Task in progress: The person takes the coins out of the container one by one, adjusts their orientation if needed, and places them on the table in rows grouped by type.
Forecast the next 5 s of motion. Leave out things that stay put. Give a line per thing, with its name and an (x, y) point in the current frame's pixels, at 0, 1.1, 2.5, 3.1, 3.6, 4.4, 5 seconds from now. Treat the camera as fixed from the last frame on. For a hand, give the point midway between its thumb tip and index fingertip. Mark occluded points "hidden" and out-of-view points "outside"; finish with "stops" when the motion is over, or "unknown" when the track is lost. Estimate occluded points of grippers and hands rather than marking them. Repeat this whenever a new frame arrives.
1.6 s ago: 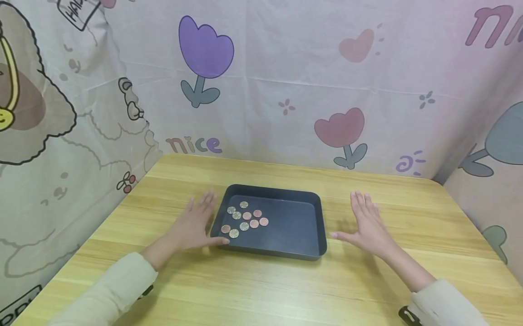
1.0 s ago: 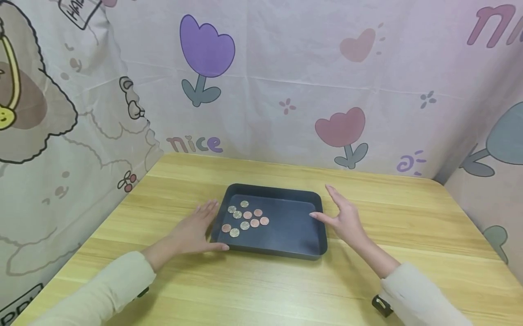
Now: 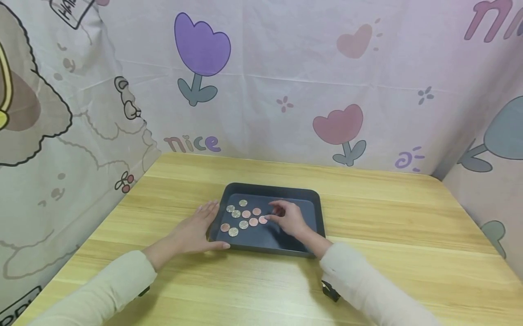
copper coin: (262, 219) (264, 221) (273, 225) (298, 209) (330, 210) (335, 223) (334, 224)
right hand: (262, 212) (258, 222) (272, 226) (297, 210) (329, 213) (338, 227) (332, 213)

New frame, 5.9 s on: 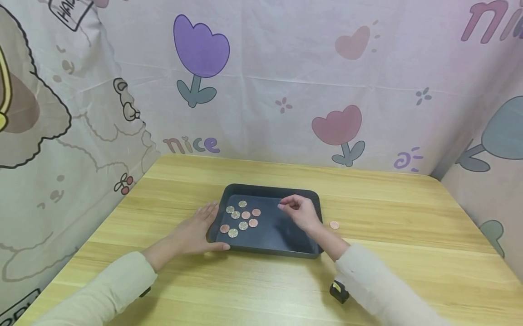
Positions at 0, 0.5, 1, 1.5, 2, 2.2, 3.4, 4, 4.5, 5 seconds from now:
copper coin: (253, 223) (253, 223) (253, 223) (254, 224) (263, 221) (273, 218) (330, 214) (352, 227) stops
right hand: (275, 207) (254, 215) (247, 223) (248, 226) (260, 223) (270, 219) (330, 217) (352, 230) (355, 232) (347, 215)

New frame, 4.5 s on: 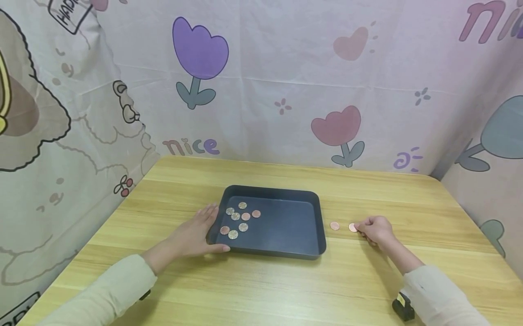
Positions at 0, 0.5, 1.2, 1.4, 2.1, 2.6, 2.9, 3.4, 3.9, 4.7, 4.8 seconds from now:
pale gold coin: (243, 227) (243, 227) (243, 227) (243, 227) (243, 227) (243, 227) (245, 228) (245, 229) (261, 220) (303, 223) (308, 224)
right hand: (355, 233) (347, 216) (286, 208) (271, 210) (239, 226) (236, 228) (238, 231) (242, 228) (258, 220) (301, 224) (307, 226)

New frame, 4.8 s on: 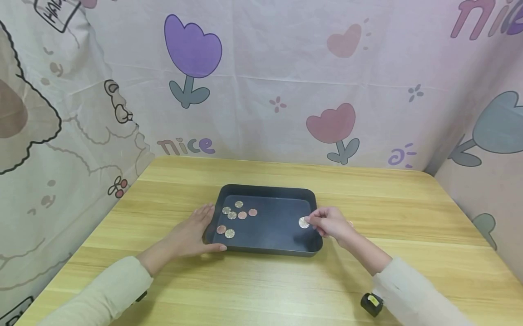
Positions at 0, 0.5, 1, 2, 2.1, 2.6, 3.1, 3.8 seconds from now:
pale gold coin: (304, 222) (329, 231) (332, 241) stops
right hand: (303, 224) (329, 235) (333, 244) (302, 219) (292, 217) (251, 215) (225, 226) (224, 237)

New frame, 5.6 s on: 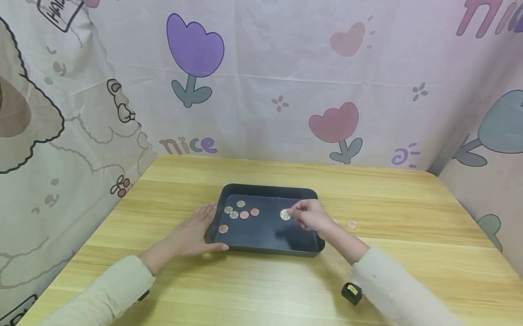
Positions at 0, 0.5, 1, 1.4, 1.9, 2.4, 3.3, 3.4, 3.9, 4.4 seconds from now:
gold coin: (285, 215) (313, 220) (335, 226) (351, 236) (356, 244) stops
right hand: (284, 216) (313, 223) (335, 230) (352, 241) (356, 249) (357, 245) (300, 206) (294, 205) (265, 199) (250, 202)

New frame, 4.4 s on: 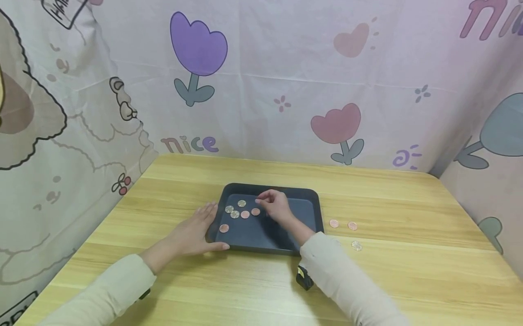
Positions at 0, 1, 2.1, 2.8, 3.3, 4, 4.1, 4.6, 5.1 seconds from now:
copper coin: (256, 212) (257, 212) (281, 209) (321, 210) (354, 218) (370, 227) (370, 228) (371, 229) hidden
right hand: (251, 202) (251, 214) (279, 209) (320, 212) (352, 221) (369, 232) (370, 233) (371, 231) (349, 209)

